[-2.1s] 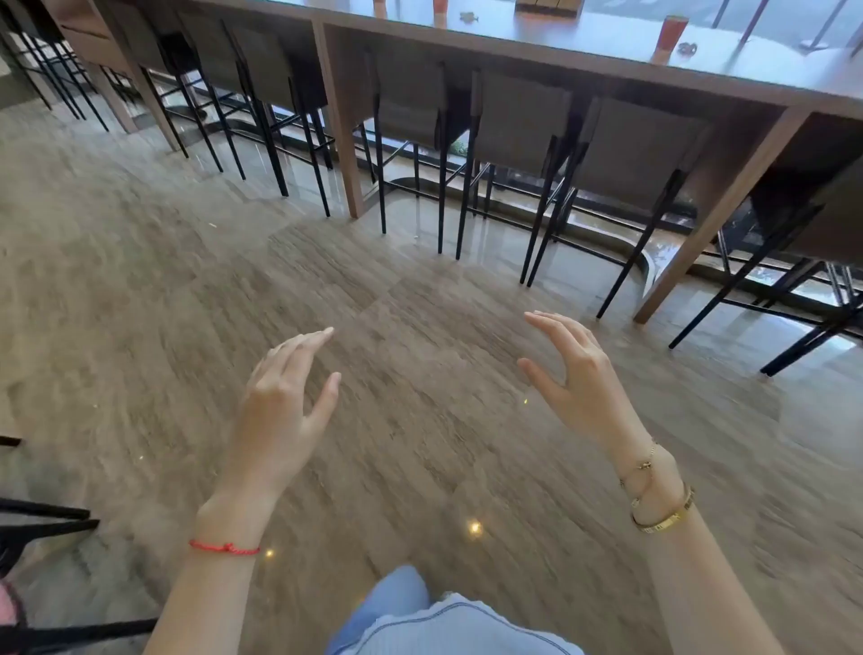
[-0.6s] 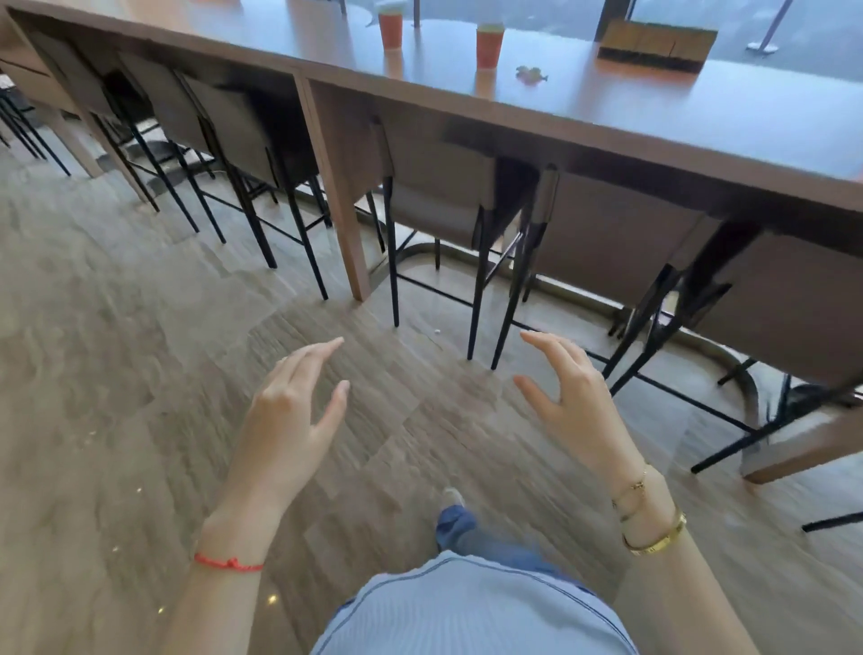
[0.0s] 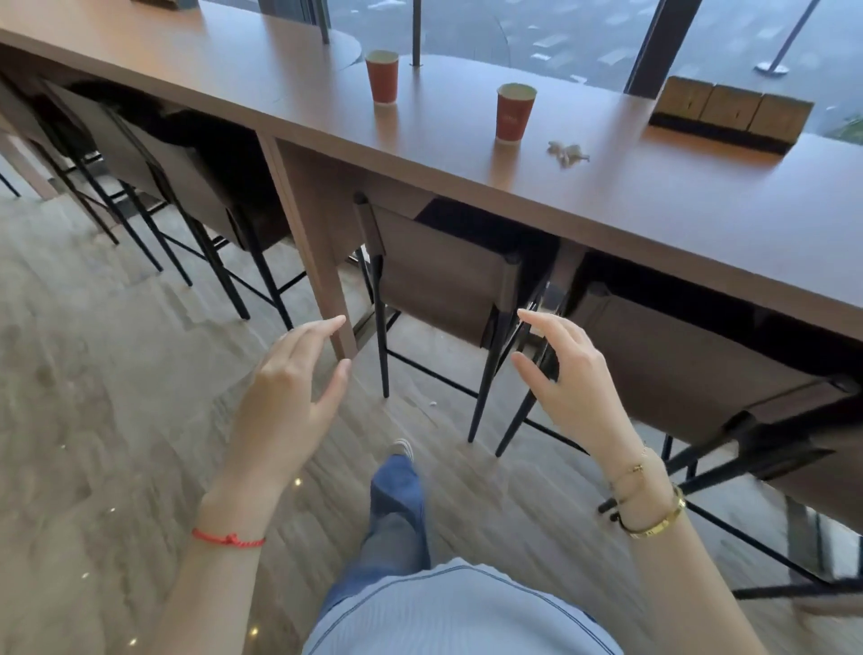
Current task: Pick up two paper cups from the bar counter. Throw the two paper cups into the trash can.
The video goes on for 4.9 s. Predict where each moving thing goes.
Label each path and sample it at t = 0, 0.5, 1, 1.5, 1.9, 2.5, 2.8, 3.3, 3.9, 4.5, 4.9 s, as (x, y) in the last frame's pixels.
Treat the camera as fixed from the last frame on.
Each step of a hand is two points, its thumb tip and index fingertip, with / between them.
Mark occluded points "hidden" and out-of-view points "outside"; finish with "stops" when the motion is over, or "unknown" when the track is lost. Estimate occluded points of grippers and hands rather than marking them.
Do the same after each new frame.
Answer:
red paper cup: (383, 77) (383, 77) (383, 77) (383, 77) (383, 77) (383, 77) (384, 75) (393, 69) (474, 162) (552, 519) outside
red paper cup: (514, 112) (514, 112) (514, 112) (514, 112) (516, 114) (471, 97) (451, 100) (457, 108) (497, 255) outside outside
crumpled white tissue: (566, 153) (566, 153) (564, 149) (560, 101) hidden hidden hidden hidden hidden hidden hidden
left hand: (345, 365)/(341, 321) (367, 140)/(370, 113) (409, 129)/(413, 107) (427, 124)/(431, 102) (426, 124)/(427, 104) (378, 89)/(356, 61) (388, 83)/(361, 52) (394, 82)/(390, 48) (452, 175)/(483, 131) (494, 529)/(587, 507) outside
right hand: (515, 357)/(522, 313) (485, 159)/(498, 132) (557, 139)/(562, 131) (554, 83)/(551, 82) (503, 92)/(518, 68) (448, 86)/(478, 53) (424, 85)/(453, 61) (423, 85)/(462, 63) (456, 212)/(518, 206) outside outside

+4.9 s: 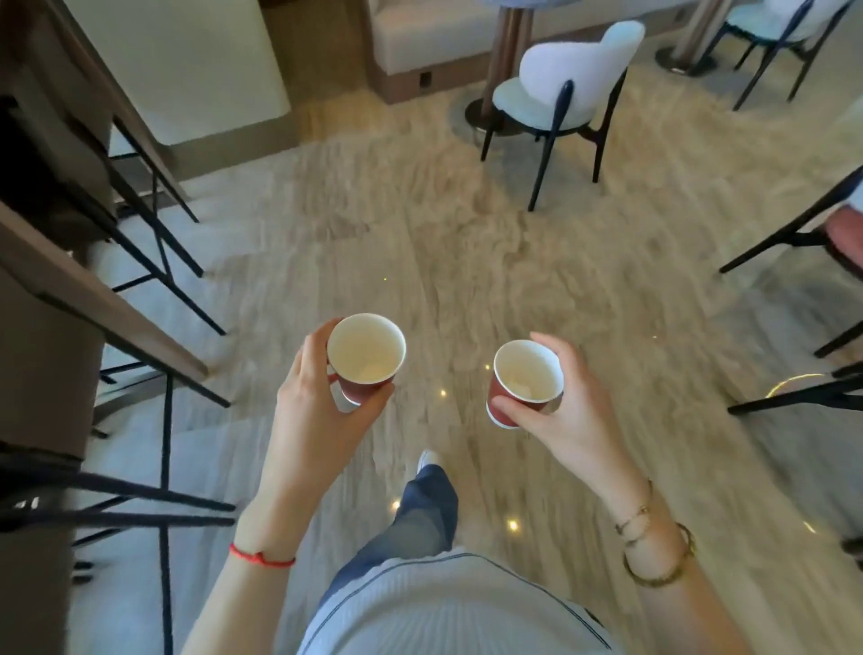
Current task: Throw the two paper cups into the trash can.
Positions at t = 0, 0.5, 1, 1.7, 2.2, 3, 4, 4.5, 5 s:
red paper cup: (365, 357) (485, 141) (606, 51) outside outside outside outside outside outside
red paper cup: (525, 382) (596, 247) (670, 155) (743, 84) (803, 87) outside outside outside outside
left hand: (396, 387)/(351, 328) (498, 158)/(484, 113) (614, 63)/(610, 28) outside outside outside outside outside outside
right hand: (495, 403)/(530, 335) (576, 192)/(615, 161) (665, 84)/(701, 63) (747, 2)/outside outside outside outside outside outside

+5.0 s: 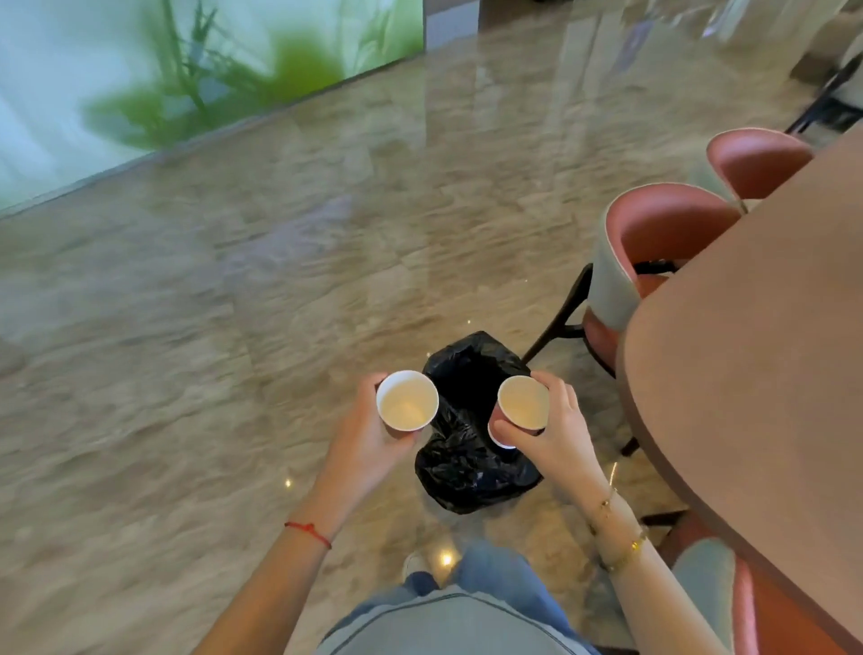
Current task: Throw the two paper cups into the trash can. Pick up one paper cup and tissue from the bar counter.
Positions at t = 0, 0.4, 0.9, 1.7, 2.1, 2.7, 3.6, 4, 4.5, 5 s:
red paper cup: (406, 404) (458, 329) (473, 324) hidden hidden hidden hidden hidden hidden hidden
red paper cup: (520, 409) (522, 391) (488, 422) (488, 422) (488, 422) hidden hidden hidden hidden hidden
left hand: (427, 432)/(395, 381) (472, 347)/(453, 313) (471, 332)/(462, 297) (452, 287)/(459, 272) (440, 327)/(457, 313) (553, 527)/(590, 526) unknown
right hand: (496, 425)/(531, 373) (502, 361)/(533, 327) (520, 335)/(540, 318) (564, 321)/(581, 301) (541, 424)/(577, 410) outside unknown

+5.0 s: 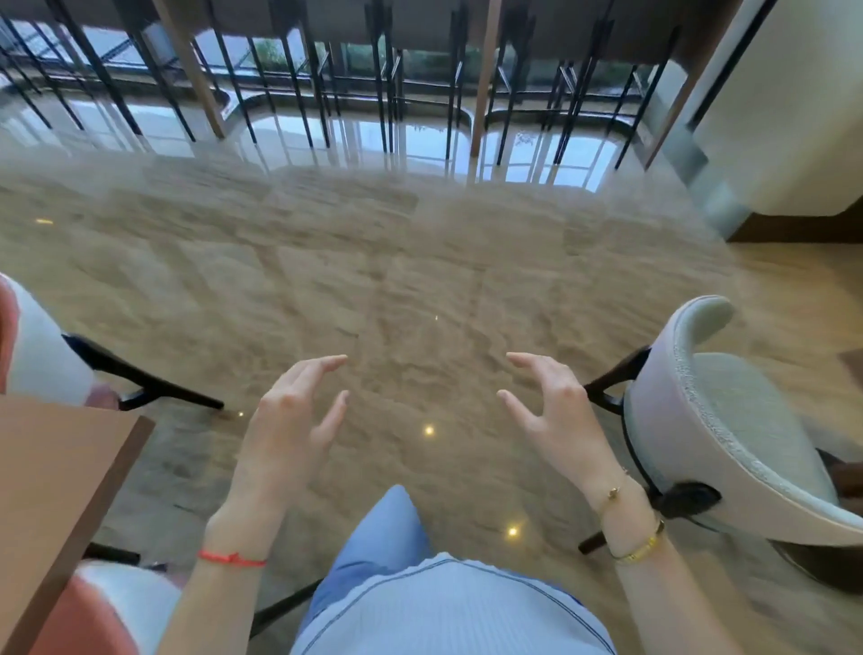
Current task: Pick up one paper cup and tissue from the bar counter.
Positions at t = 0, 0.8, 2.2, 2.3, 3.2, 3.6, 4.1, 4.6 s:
left hand: (342, 398)/(343, 362) (351, 121)/(353, 103) outside outside outside outside outside outside
right hand: (502, 393)/(508, 356) (442, 140)/(448, 126) outside outside outside outside outside outside

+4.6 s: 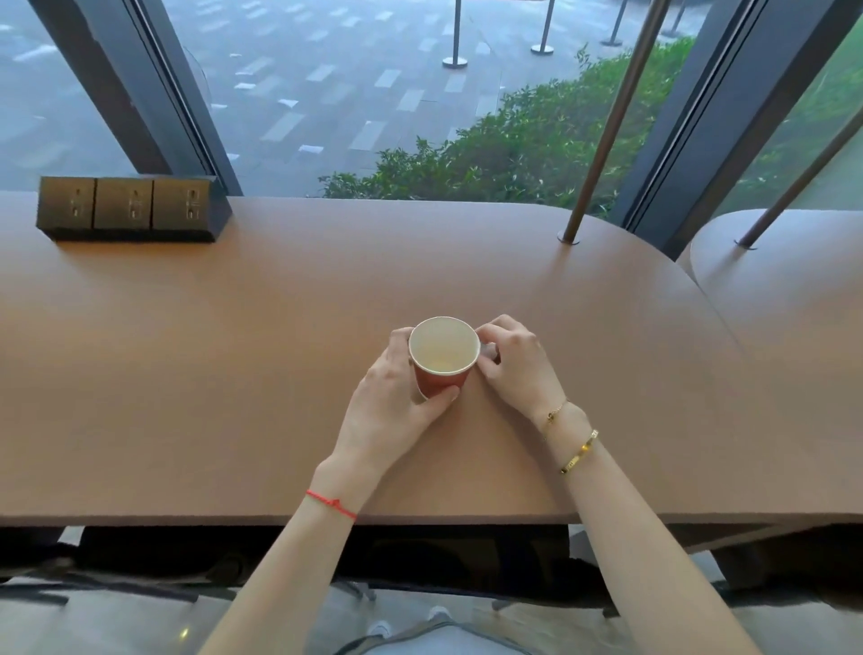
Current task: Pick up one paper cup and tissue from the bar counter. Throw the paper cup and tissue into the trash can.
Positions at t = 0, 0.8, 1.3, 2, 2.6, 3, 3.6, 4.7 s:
red paper cup: (442, 355) (398, 462) outside hidden hidden hidden hidden hidden
crumpled white tissue: (489, 350) (535, 503) outside hidden hidden hidden hidden hidden
left hand: (457, 390)/(425, 338) (407, 526)/(382, 438) outside unknown
right hand: (482, 350)/(471, 347) (530, 525)/(533, 506) outside unknown

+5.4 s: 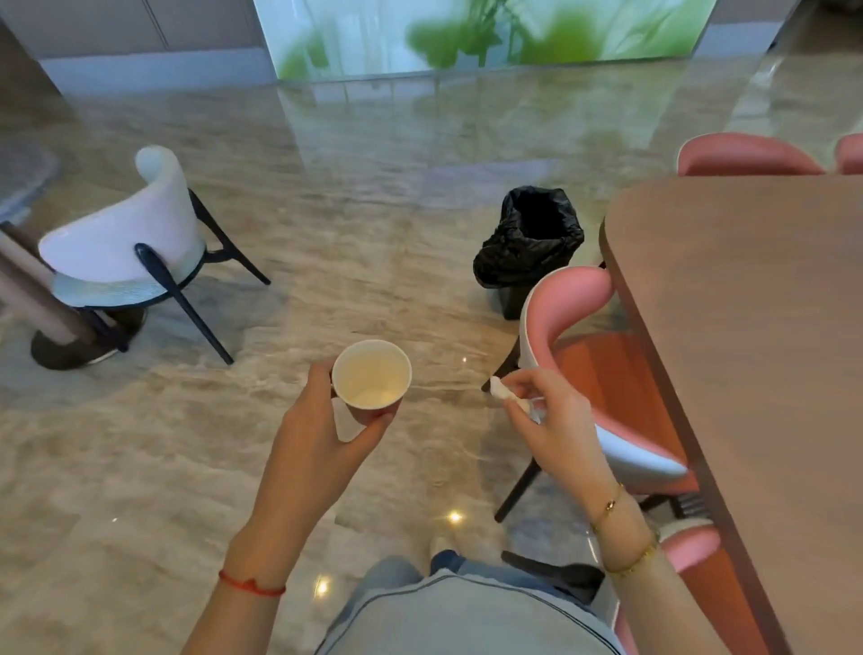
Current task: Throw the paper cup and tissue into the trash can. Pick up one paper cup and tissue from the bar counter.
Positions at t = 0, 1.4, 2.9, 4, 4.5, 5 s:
red paper cup: (371, 381) (509, 95) (533, 92) hidden hidden hidden
crumpled white tissue: (507, 393) (546, 125) hidden hidden hidden hidden
left hand: (396, 417)/(358, 360) (513, 106)/(508, 91) (541, 81)/(550, 81) (455, 192)/(467, 197) (439, 348)/(447, 369) outside
right hand: (507, 400)/(505, 383) (545, 126)/(546, 123) (557, 99)/(571, 100) (367, 225)/(369, 234) (305, 365)/(295, 383) outside

